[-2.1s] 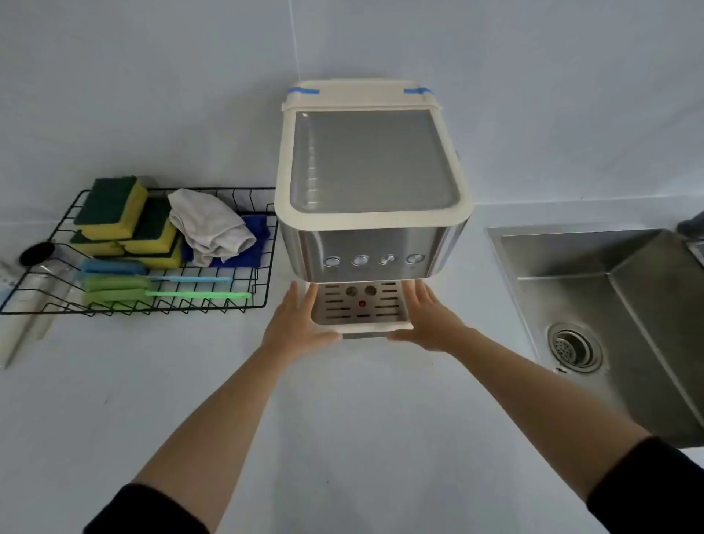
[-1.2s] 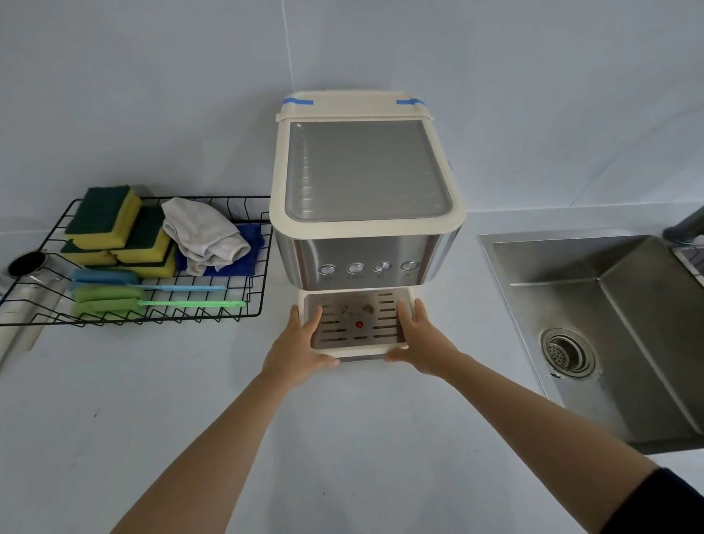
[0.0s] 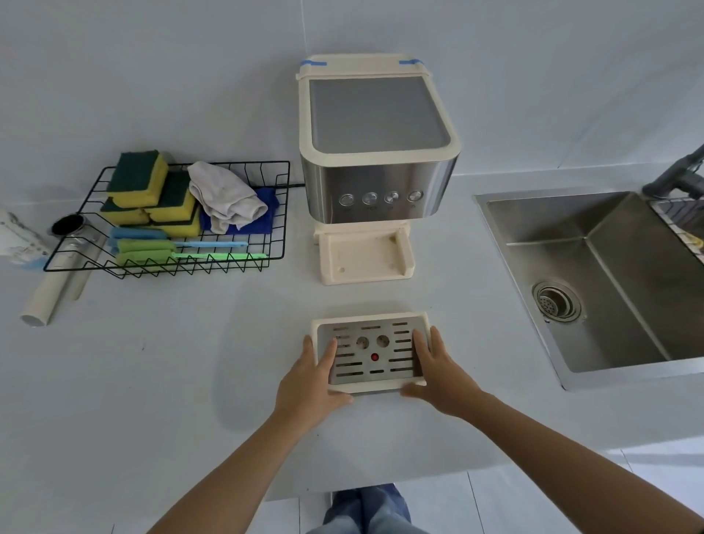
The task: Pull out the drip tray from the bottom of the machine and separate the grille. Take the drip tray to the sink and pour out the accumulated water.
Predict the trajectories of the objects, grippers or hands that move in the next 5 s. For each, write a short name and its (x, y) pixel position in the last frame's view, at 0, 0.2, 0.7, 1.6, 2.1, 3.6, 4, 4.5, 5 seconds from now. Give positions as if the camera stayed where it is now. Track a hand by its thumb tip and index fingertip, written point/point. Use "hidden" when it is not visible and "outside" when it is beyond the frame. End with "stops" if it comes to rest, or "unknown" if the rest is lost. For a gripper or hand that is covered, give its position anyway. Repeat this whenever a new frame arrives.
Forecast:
slotted metal grille: (373, 351) (373, 351) (373, 351) (375, 348) (435, 302) (466, 291) stops
left hand: (355, 393)/(333, 332) (354, 392)/(331, 328) (369, 377)/(368, 330) (370, 374)/(365, 334) (431, 324)/(423, 291) (452, 304)/(444, 267) (401, 302)/(386, 256) (361, 358)/(331, 296) (359, 395)/(327, 320)
right hand: (399, 386)/(415, 324) (399, 386)/(411, 320) (389, 378)/(378, 336) (389, 371)/(378, 331) (450, 327)/(440, 296) (475, 304)/(465, 258) (448, 296)/(451, 242) (398, 358)/(410, 290) (391, 389)/(419, 306)

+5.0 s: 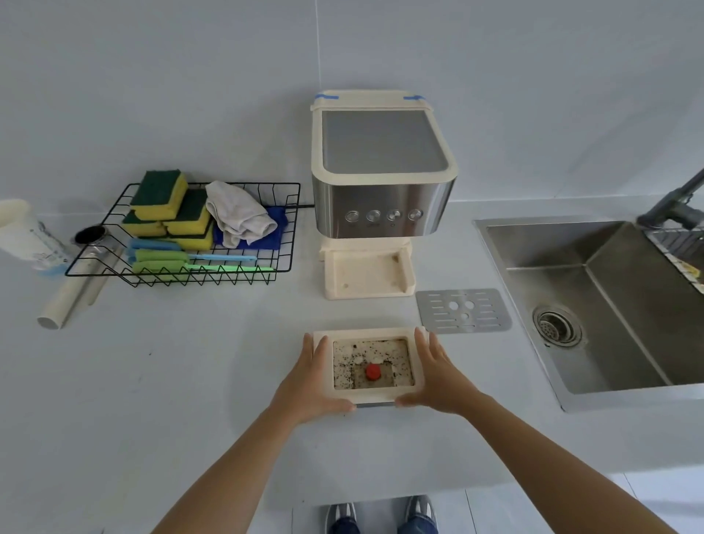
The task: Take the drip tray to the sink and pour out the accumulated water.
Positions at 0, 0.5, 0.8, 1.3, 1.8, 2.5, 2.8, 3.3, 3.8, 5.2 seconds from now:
cream drip tray with red float: (371, 367) (376, 353) (403, 326) (491, 295) (618, 272) (650, 253) (640, 248) (639, 242) (622, 264) (627, 267)
left hand: (358, 406)/(329, 332) (355, 390)/(328, 310) (378, 359)/(354, 280) (468, 322)/(444, 249) (606, 299)/(561, 234) (642, 267)/(601, 221) (632, 249)/(593, 213) (626, 220)/(586, 214) (619, 224)/(558, 240) (617, 234)/(568, 251)
right hand: (389, 402)/(419, 322) (397, 392)/(422, 316) (421, 366)/(445, 295) (507, 335)/(537, 273) (644, 306)/(653, 256) (680, 281)/(679, 247) (668, 268)/(661, 250) (665, 243)/(678, 268) (654, 244)/(646, 277) (661, 251)/(661, 274)

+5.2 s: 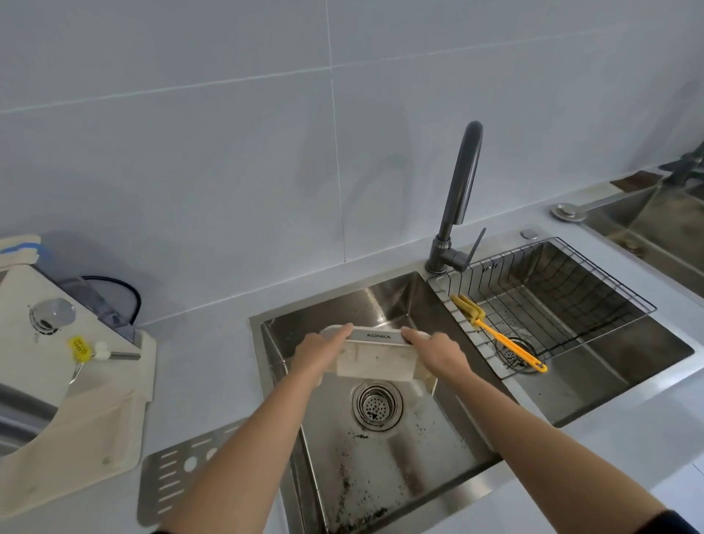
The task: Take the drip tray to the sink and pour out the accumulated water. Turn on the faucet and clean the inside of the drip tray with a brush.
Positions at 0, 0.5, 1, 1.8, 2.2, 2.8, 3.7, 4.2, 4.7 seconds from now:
cream drip tray with red float: (377, 352) (373, 351) (367, 311) (370, 318) (399, 306) (411, 299) stops
left hand: (350, 324)/(327, 343) (342, 323)/(321, 340) (348, 325)/(309, 277) (328, 315)/(330, 314) (362, 310)/(356, 306) (382, 306)/(372, 304) (379, 306)/(372, 304) (380, 307)/(369, 306) (383, 308)/(377, 305)
right hand: (401, 328)/(420, 345) (399, 329)/(414, 344) (410, 299)/(402, 313) (422, 313)/(411, 303) (449, 292)/(439, 290) (479, 230)/(480, 239) (474, 242)/(467, 247) stops

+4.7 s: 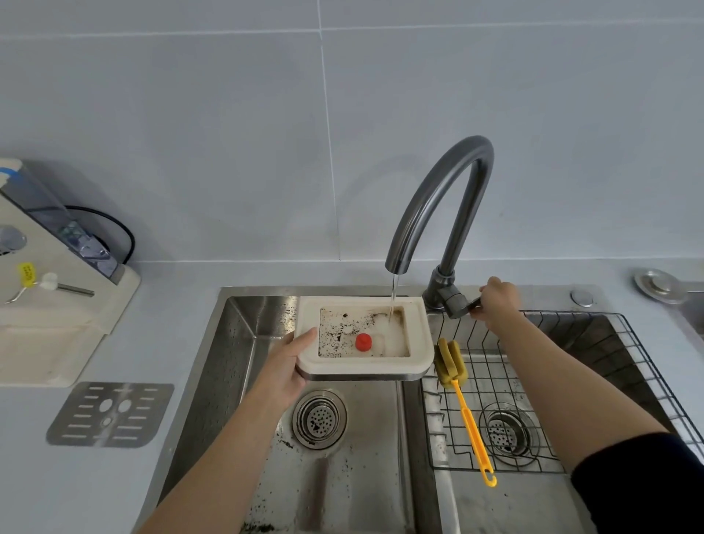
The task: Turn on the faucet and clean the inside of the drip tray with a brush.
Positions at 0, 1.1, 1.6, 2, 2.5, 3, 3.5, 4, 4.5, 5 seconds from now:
cream drip tray with red float: (363, 337) (347, 359) (342, 360) (344, 348) (371, 343) (402, 346) (425, 342) (403, 339) (397, 336) (367, 326)
yellow sponge brush with orange handle: (465, 408) (485, 398) (453, 373) (458, 376) (473, 378) (472, 370) (449, 357) (431, 346) (432, 363) (431, 344)
left hand: (320, 332)/(321, 325) (299, 354)/(304, 340) (295, 355)/(299, 337) (299, 345)/(301, 328) (328, 340)/(331, 327) (355, 345)/(360, 327) (372, 335)/(380, 320) (354, 329)/(363, 309) (352, 327)/(357, 304) (326, 316)/(326, 297)
right hand: (486, 287)/(479, 290) (485, 404)/(471, 404) (454, 375)/(426, 335) (465, 382)/(432, 341) (479, 378)/(448, 354) (478, 384)/(452, 347) (455, 364)/(429, 337) (444, 352)/(407, 331) (444, 361)/(407, 347) (444, 340)/(398, 329)

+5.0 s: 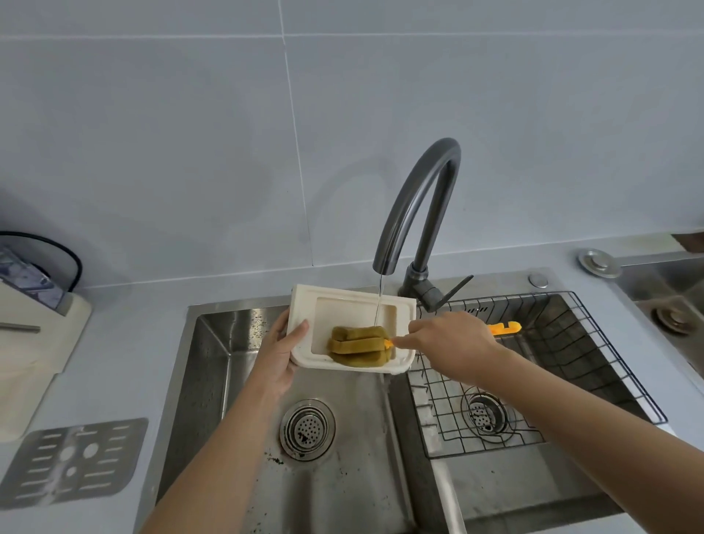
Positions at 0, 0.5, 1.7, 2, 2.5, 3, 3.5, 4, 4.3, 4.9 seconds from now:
cream drip tray with red float: (352, 329) (323, 335) (381, 341) (363, 334) (347, 338) (349, 348) (409, 327) (430, 302) (406, 302) (344, 306)
yellow sponge brush with orange handle: (418, 339) (419, 340) (437, 332) (441, 334) (450, 376) (454, 374) (466, 351) (446, 348) (436, 364) (439, 365)
left hand: (310, 324)/(307, 305) (279, 331)/(280, 317) (337, 332)/(338, 311) (319, 327)/(318, 309) (307, 337)/(298, 308) (309, 345)/(298, 318) (360, 308)/(362, 300) (372, 290)/(380, 285) (352, 291)/(359, 285) (301, 302)/(298, 292)
right hand: (430, 335)/(384, 329) (422, 336)/(383, 329) (447, 332)/(407, 313) (449, 337)/(407, 314) (452, 377)/(440, 387) (447, 362)/(420, 358) (462, 346)/(434, 324) (453, 351)/(423, 327) (442, 368)/(405, 340) (447, 367)/(408, 341)

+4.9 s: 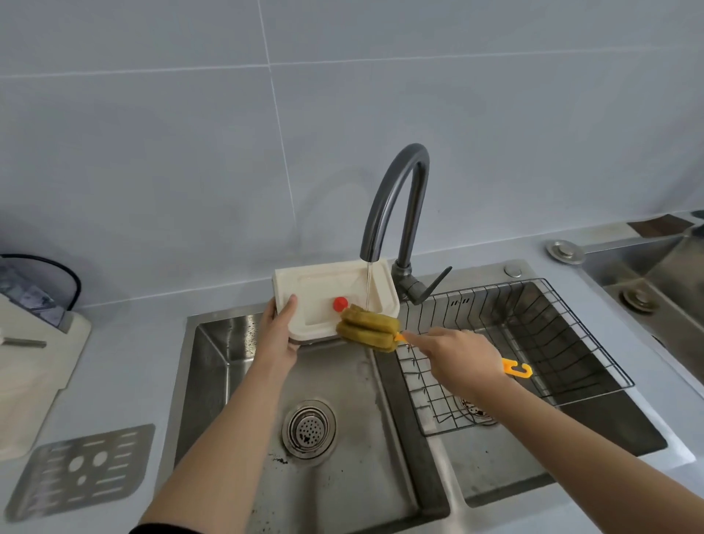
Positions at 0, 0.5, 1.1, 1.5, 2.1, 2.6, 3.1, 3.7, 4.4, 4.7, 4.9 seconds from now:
cream drip tray with red float: (337, 301) (313, 319) (352, 327) (347, 320) (345, 313) (333, 321) (344, 329) (333, 312) (315, 297) (315, 302) (323, 318)
yellow sponge brush with orange handle: (426, 345) (438, 333) (400, 334) (396, 343) (414, 324) (430, 322) (417, 319) (421, 330) (458, 347) (478, 343) (481, 350)
left hand: (297, 299)/(293, 292) (276, 318)/(266, 304) (316, 319)/(312, 305) (310, 315)/(303, 300) (309, 306)/(298, 287) (296, 311)/(289, 295) (308, 319)/(299, 300) (309, 308)/(297, 283) (290, 292)/(273, 276) (276, 302)/(269, 296) (283, 317)/(282, 314)
right hand: (433, 345)/(397, 326) (447, 331)/(429, 344) (401, 334)/(372, 322) (403, 344)/(368, 337) (428, 321)/(379, 312) (436, 320)/(399, 314) (424, 319)/(393, 303) (419, 328)/(411, 327) (458, 345)/(445, 349) (477, 338)/(456, 337) (480, 351)/(471, 335)

